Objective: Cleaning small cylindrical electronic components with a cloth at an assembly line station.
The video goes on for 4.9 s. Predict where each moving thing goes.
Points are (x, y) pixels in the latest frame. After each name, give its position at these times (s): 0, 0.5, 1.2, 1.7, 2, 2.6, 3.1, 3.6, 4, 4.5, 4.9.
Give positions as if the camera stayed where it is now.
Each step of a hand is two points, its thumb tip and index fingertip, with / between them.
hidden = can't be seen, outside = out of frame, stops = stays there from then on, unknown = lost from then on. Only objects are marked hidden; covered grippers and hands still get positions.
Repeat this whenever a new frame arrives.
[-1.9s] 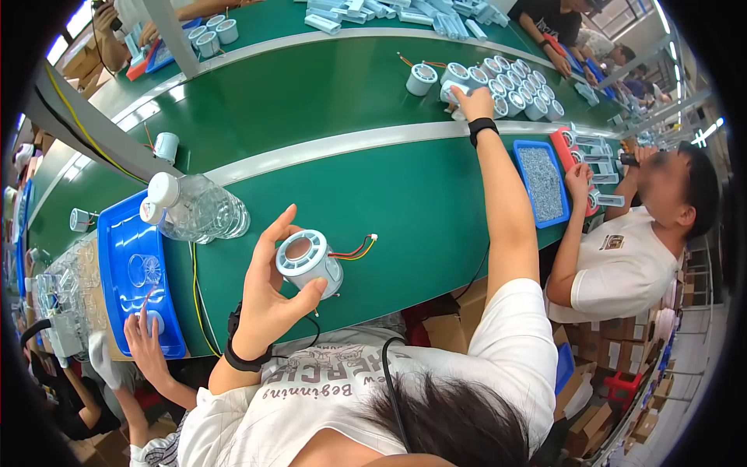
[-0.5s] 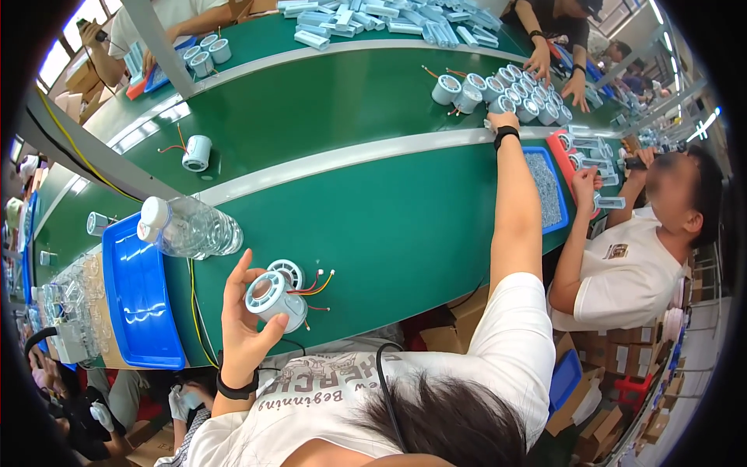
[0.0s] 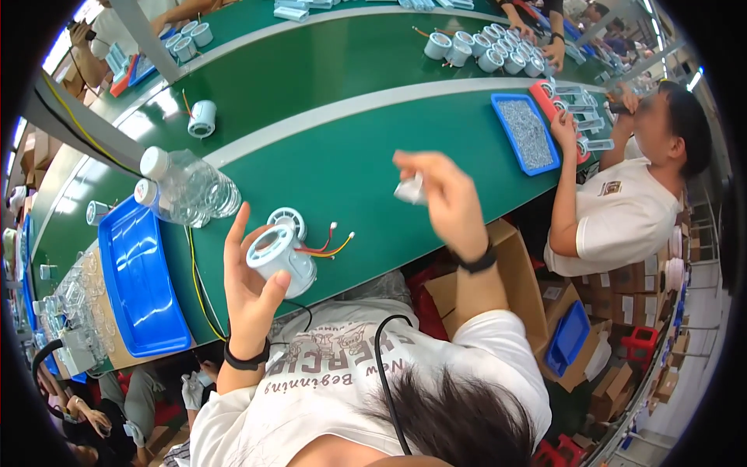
white cleaning cloth: (411, 189) (369, 275) (392, 229) (356, 190) (374, 249) hidden hidden hidden (358, 123) (371, 221) (375, 237)
light blue wired cylinder: (281, 262) (308, 269) (303, 274) (326, 291) (292, 260) (327, 231) (470, 115) (460, 119) stops
light blue wired cylinder: (202, 118) (202, 118) (202, 118) (202, 118) (202, 118) (202, 118) (202, 118) (306, 72) (285, 107) (270, 242) (280, 248)
left hand: (290, 272)/(246, 207) (308, 261)/(312, 210) (327, 320)/(284, 225) (335, 326)/(315, 245) (322, 279)/(273, 208) (312, 282)/(234, 223) (284, 254)/(273, 226) (277, 267)/(272, 243) (281, 266)/(274, 231) (328, 267)/(296, 191) (330, 277)/(299, 194)
right hand: (426, 175)/(401, 159) (334, 304)/(341, 222) (411, 271)/(445, 176) (367, 194)/(377, 172) (380, 230)/(360, 200) (371, 216)/(337, 187) (461, 114)/(498, 106) (331, 80)/(330, 43) (318, 99)/(328, 105) (361, 208)/(349, 194) (343, 282)/(332, 191)

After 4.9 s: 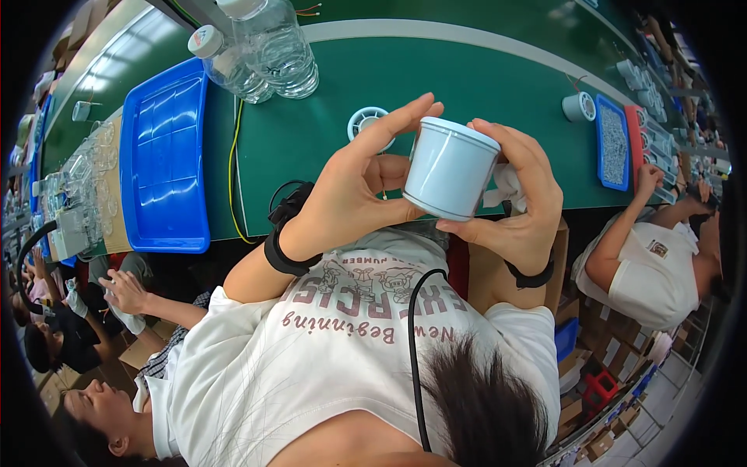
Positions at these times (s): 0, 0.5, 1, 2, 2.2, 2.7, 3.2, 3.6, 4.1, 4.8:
white cleaning cloth: (505, 189) (499, 185) (493, 182) hidden hidden hidden (501, 185) (492, 194) (511, 166) (523, 148)
light blue wired cylinder: (451, 168) (462, 190) (460, 166) (584, 140) stops
light blue wired cylinder: (152, 78) (152, 78) (152, 78) (152, 78) outside outside (441, 174) (435, 188) (448, 172) (537, 105)
left hand: (437, 214)/(428, 105) (439, 227)/(411, 77) (431, 200)/(479, 159) (364, 160)/(371, 139) (337, 165)/(343, 145) (344, 152)/(323, 102) (421, 216)/(419, 110) (429, 228)/(442, 137) (427, 227)/(440, 123) (390, 172)/(415, 126)
right hand: (440, 223)/(480, 119) (423, 202)/(421, 122) (462, 180)/(472, 120) (390, 21)/outside (375, 2)/outside (397, 41)/outside (431, 215)/(468, 124) (418, 249)/(459, 141) (431, 209)/(461, 122) (524, 107)/(542, 100)

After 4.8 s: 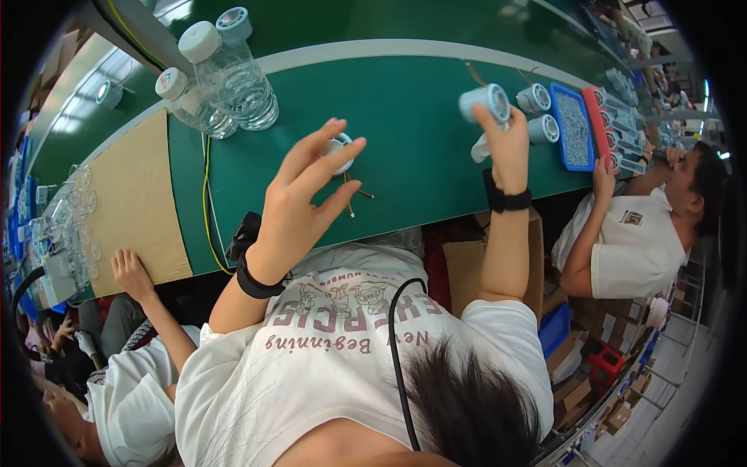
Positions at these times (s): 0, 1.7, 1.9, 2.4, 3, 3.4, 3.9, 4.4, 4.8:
white cleaning cloth: (481, 148) hidden (463, 166) (464, 204) (416, 265) (436, 241) (426, 245) (435, 230) hidden
light blue wired cylinder: (484, 105) (515, 98) stops
light blue wired cylinder: (338, 153) (379, 188) (372, 182) (331, 210) (389, 256) (425, 241) (421, 242) (425, 233) (469, 242)
left hand: (352, 192)/(368, 145) (373, 259)/(347, 132) (370, 252)/(341, 129) (328, 240)/(323, 160) (402, 242)/(404, 244) (438, 226)/(438, 231) (436, 232)/(434, 241) (426, 223)/(430, 221) (475, 250)/(469, 237)
right hand: (477, 108)/(495, 98) (381, 227)/(409, 105) (453, 228)/(533, 106) (465, 201)/(480, 185) (418, 267)/(417, 260) (434, 244)/(439, 242) (425, 243)/(418, 238) (426, 235)/(423, 223) (461, 256)/(471, 240)

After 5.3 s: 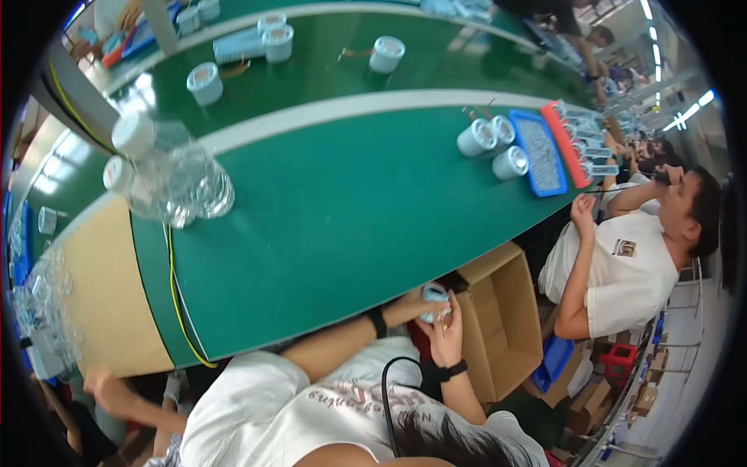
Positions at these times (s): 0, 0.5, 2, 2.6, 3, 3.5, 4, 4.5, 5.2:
light blue wired cylinder: (434, 302) (417, 306) (409, 301) (409, 303) (409, 304) (410, 298) (418, 297) (384, 344) (267, 332)
light blue wired cylinder: (386, 54) (386, 54) (386, 54) (386, 54) (386, 54) (386, 54) (386, 54) (386, 54) (505, 70)
left hand: (446, 304)/(443, 295) (431, 297)/(425, 303) (419, 283)/(422, 296) (413, 281)/(419, 295) (415, 280)/(419, 298) (418, 281)/(420, 282) (420, 279)/(424, 284) (396, 363)/(393, 337) (248, 346)/(266, 306)
right hand: (438, 312)/(445, 294) (422, 306)/(413, 300) (420, 303)/(424, 300) (417, 311)/(420, 307) (417, 303)/(419, 297) (413, 289)/(404, 289) (424, 289)/(416, 290) (585, 123)/(573, 121) (494, 69)/(510, 55)

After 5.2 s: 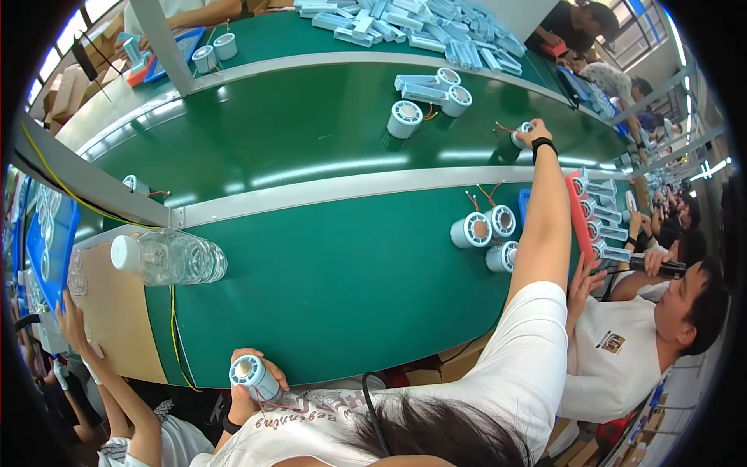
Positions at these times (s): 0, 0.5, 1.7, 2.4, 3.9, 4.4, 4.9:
light blue wired cylinder: (524, 134) (447, 198) (467, 274) stops
light blue wired cylinder: (404, 118) (404, 118) (404, 118) (436, 149) (437, 221) (427, 230) (427, 230)
light blue wired cylinder: (134, 186) (134, 186) (134, 186) (134, 186) (134, 186) (134, 186) (281, 158)
left hand: (236, 387)/(257, 354) (247, 386)/(262, 350) (248, 399)/(266, 353) (241, 393)/(265, 354) (262, 401)/(271, 357) (267, 404)/(273, 358) (268, 403)/(276, 359)
right hand: (513, 133)/(531, 118) (464, 230)/(451, 186) (482, 138)/(464, 104) (463, 161)/(435, 123) (465, 224)/(432, 199) (312, 170)/(284, 139) (283, 182)/(275, 134)

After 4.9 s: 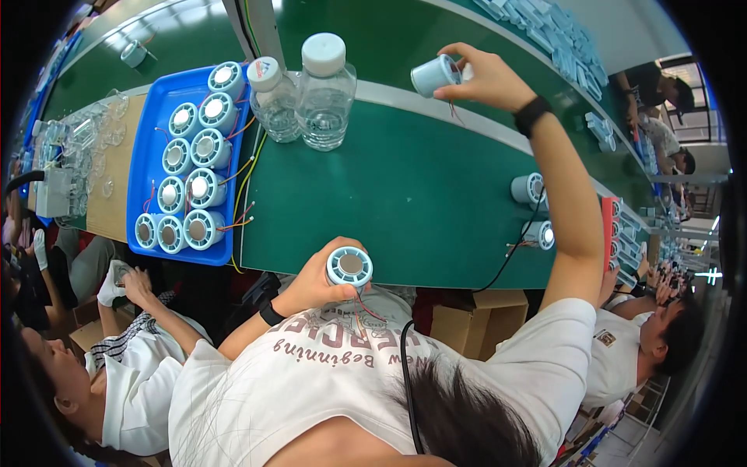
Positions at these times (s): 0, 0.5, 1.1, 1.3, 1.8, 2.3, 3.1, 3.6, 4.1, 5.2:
white cleaning cloth: (466, 74) (538, 247) (502, 255) (492, 257) (417, 259) (474, 260) (414, 304) (396, 310) (401, 325) (477, 193)
light blue wired cylinder: (349, 267) (352, 262) (351, 274) (357, 260) (383, 253) (461, 226) (406, 241) (401, 241) (410, 254) (394, 265)
light blue wired cylinder: (435, 76) (506, 263) (521, 223) (514, 231) (514, 231) (514, 231) (514, 231) (514, 231) (514, 231) hidden
clear round plastic cover: hidden hidden hidden hidden (362, 260) (358, 234) (331, 207) stops
left hand: (356, 294)/(361, 254) (357, 286)/(363, 247) (366, 300)/(359, 252) (379, 283)/(362, 234) (381, 275)/(373, 223) (369, 256)/(354, 198) (395, 302)/(384, 217) (400, 299)/(393, 227) (406, 324)/(389, 213) (391, 312)/(388, 230)
right hand: (440, 95)/(441, 55) (501, 272)/(505, 252) (520, 241)/(525, 204) (461, 259)/(476, 206) (371, 280)/(390, 227) (475, 232)/(473, 196) (460, 269)/(393, 230) (450, 266)/(384, 234) (447, 237)/(373, 244) (483, 197)/(489, 183)

